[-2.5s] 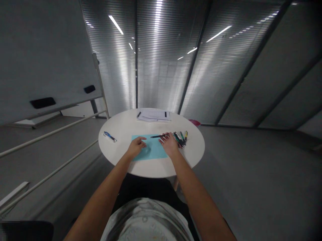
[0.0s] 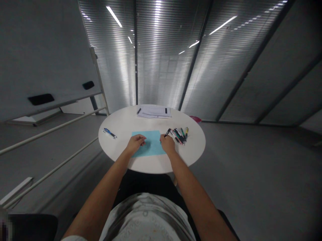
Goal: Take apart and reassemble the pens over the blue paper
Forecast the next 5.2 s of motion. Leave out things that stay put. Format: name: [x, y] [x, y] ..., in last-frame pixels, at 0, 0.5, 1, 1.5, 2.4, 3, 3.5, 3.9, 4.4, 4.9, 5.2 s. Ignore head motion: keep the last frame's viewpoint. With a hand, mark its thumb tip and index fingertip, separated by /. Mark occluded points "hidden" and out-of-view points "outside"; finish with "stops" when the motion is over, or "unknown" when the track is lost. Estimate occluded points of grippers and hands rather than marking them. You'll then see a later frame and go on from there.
black pen: [167, 134] [165, 133] [162, 132] [163, 133] [170, 132] [166, 136] [166, 132] [168, 133] [171, 137] stops

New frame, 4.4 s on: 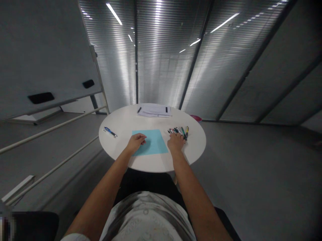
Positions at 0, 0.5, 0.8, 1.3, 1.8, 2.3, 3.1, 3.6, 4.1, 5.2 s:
blue pen barrel: [110, 132] [110, 132] [110, 132] [110, 132] [110, 132] [110, 131] [112, 131] [112, 131] [117, 130] [121, 129]
left hand: [146, 138]/[146, 138] [146, 138]/[146, 138] [146, 138]/[146, 138] [145, 138]/[146, 138] [139, 132]/[141, 131] [126, 136]/[119, 130] [121, 136]/[119, 135] [121, 135]/[118, 135] [119, 136]/[119, 134] [115, 133]/[116, 131]
right hand: [173, 137]/[171, 136] [174, 138]/[172, 136] [171, 137]/[168, 134] [159, 141]/[156, 140] stops

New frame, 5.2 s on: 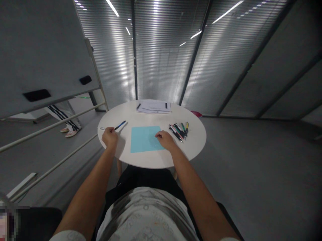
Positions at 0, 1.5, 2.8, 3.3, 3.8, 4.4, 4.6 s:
blue pen barrel: [119, 126] [155, 128] [150, 130] stops
left hand: [113, 130]/[114, 129] [146, 129]/[147, 128] [139, 129]/[138, 134] [139, 131]/[138, 133] [140, 131]/[138, 132] [138, 128]/[138, 134] [137, 128]/[137, 135]
right hand: [159, 137]/[155, 137] [165, 128]/[163, 127] [162, 126]/[160, 131] [161, 126]/[159, 132] [162, 126]/[161, 134] [162, 128]/[160, 133] [162, 129]/[160, 133]

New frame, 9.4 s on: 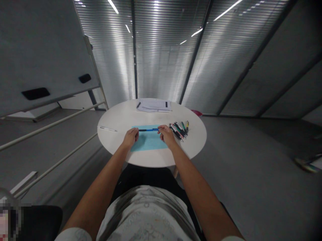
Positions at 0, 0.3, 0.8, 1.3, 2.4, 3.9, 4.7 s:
blue pen barrel: [150, 130] [150, 130] [150, 130] [150, 130] [150, 130] [152, 128] [157, 126]
small pen tip cone: hidden hidden hidden hidden hidden [136, 127] [143, 136]
left hand: [139, 128]/[138, 135] [138, 128]/[138, 135] [138, 128]/[138, 135] [137, 128]/[138, 134] [137, 128]/[138, 134] [136, 127]/[136, 129] [145, 136]/[143, 138]
right hand: [159, 128]/[159, 129] [159, 128]/[159, 128] [158, 128]/[158, 129] [159, 127]/[159, 130] [159, 127]/[159, 129] [162, 126]/[160, 128] [167, 125]/[165, 127]

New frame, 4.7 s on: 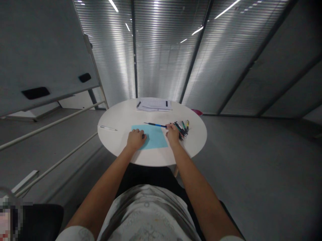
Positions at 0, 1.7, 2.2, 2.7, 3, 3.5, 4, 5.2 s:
blue pen barrel: [158, 125] hidden hidden [164, 127] [162, 131] [162, 130] [164, 128] [159, 127]
thin pen ink refill: [146, 123] [144, 133] [145, 132] [143, 127] stops
left hand: [146, 135]/[143, 137] [143, 132]/[143, 131] [143, 133]/[143, 133] [137, 129]/[138, 129] stops

